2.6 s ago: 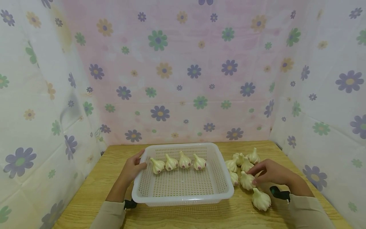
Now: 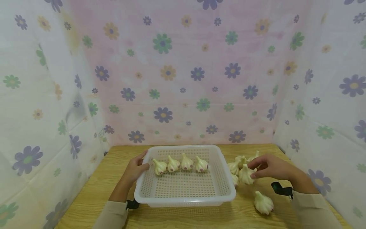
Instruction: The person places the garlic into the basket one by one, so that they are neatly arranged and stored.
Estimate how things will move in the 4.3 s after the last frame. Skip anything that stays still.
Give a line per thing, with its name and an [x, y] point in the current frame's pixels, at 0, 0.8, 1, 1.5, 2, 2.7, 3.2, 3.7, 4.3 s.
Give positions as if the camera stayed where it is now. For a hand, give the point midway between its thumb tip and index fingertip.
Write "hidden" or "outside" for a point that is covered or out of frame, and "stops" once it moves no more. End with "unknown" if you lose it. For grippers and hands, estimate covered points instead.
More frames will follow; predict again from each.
white garlic bulb: [246, 175] [227, 165] [222, 164] [208, 163] [197, 164] [181, 170] [171, 174] [164, 178] [161, 180]
right hand: [254, 171] [234, 162] [228, 161] [215, 159] [201, 161] [186, 168] [176, 172] [170, 176] [164, 178]

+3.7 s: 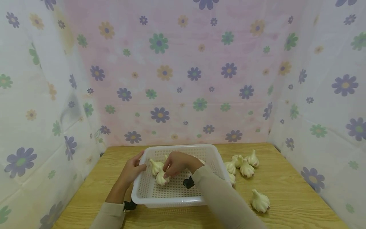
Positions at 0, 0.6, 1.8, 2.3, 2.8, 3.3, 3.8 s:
right hand: [167, 176] [162, 178] [161, 176] [162, 169] [167, 162] [185, 160] [210, 162]

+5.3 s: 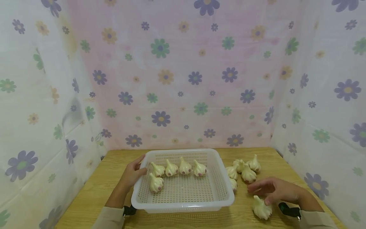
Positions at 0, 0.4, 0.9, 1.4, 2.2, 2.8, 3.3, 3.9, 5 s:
white garlic bulb: [262, 209] [262, 209] [260, 207] [259, 204] [255, 195] [245, 183] [235, 174] [216, 171] [188, 174]
right hand: [261, 194] [260, 198] [261, 200] [262, 197] [259, 188] [250, 176] [240, 168] [219, 165] [189, 170]

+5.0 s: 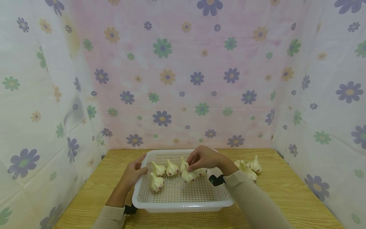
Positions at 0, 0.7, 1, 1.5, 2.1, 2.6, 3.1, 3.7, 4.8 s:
white garlic bulb: [189, 174] [180, 179] [178, 180] [175, 181] [172, 182] stops
right hand: [190, 170] [180, 174] [178, 175] [176, 175] [173, 176] [173, 178] [175, 180] [174, 179] [175, 167]

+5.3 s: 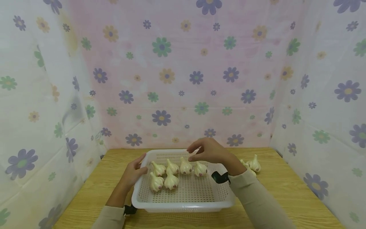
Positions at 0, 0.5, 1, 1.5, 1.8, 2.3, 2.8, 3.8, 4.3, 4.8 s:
white garlic bulb: [255, 165] [255, 165] [255, 165] [255, 165] [255, 165] [255, 164] [255, 164] [255, 163] [256, 158] [255, 152]
right hand: [191, 157] [217, 154] [234, 154] [255, 151] [260, 153] [260, 162] [259, 164] [261, 162] [262, 158] [261, 152]

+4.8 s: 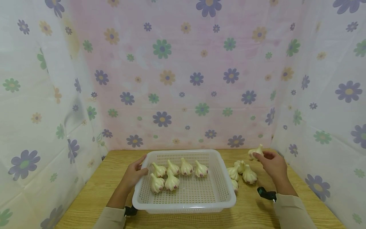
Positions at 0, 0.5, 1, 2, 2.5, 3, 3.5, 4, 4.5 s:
white garlic bulb: [255, 153] [253, 147] [250, 143] [235, 140] [218, 139] [201, 151] [192, 165] [190, 173] [187, 180]
right hand: [262, 153] [259, 148] [257, 143] [243, 141] [225, 141] [206, 152] [198, 166] [193, 172] [190, 177]

